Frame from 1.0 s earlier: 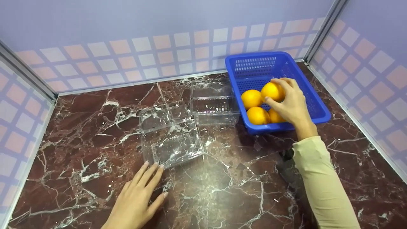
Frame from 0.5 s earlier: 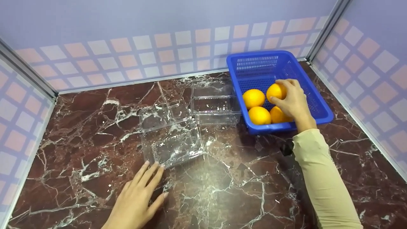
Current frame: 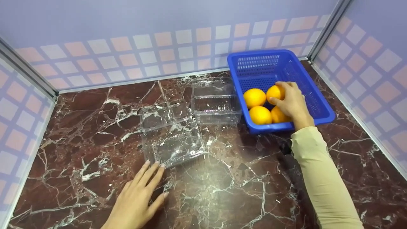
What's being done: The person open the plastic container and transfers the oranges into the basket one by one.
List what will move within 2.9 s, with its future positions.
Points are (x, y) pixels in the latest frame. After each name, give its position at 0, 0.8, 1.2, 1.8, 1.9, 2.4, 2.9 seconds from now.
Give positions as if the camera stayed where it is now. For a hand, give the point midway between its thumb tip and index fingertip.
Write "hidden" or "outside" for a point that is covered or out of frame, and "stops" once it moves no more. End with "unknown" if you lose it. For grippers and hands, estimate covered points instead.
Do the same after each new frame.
open clear plastic clamshell container: (172, 133) (172, 133) (171, 132) (169, 129) (168, 127) (166, 120) (165, 115)
left hand: (165, 177) (164, 176) (165, 175) (164, 171) (163, 169) (158, 159) (156, 150)
right hand: (270, 89) (269, 91) (269, 91) (270, 90) (270, 90) (273, 83) (272, 77)

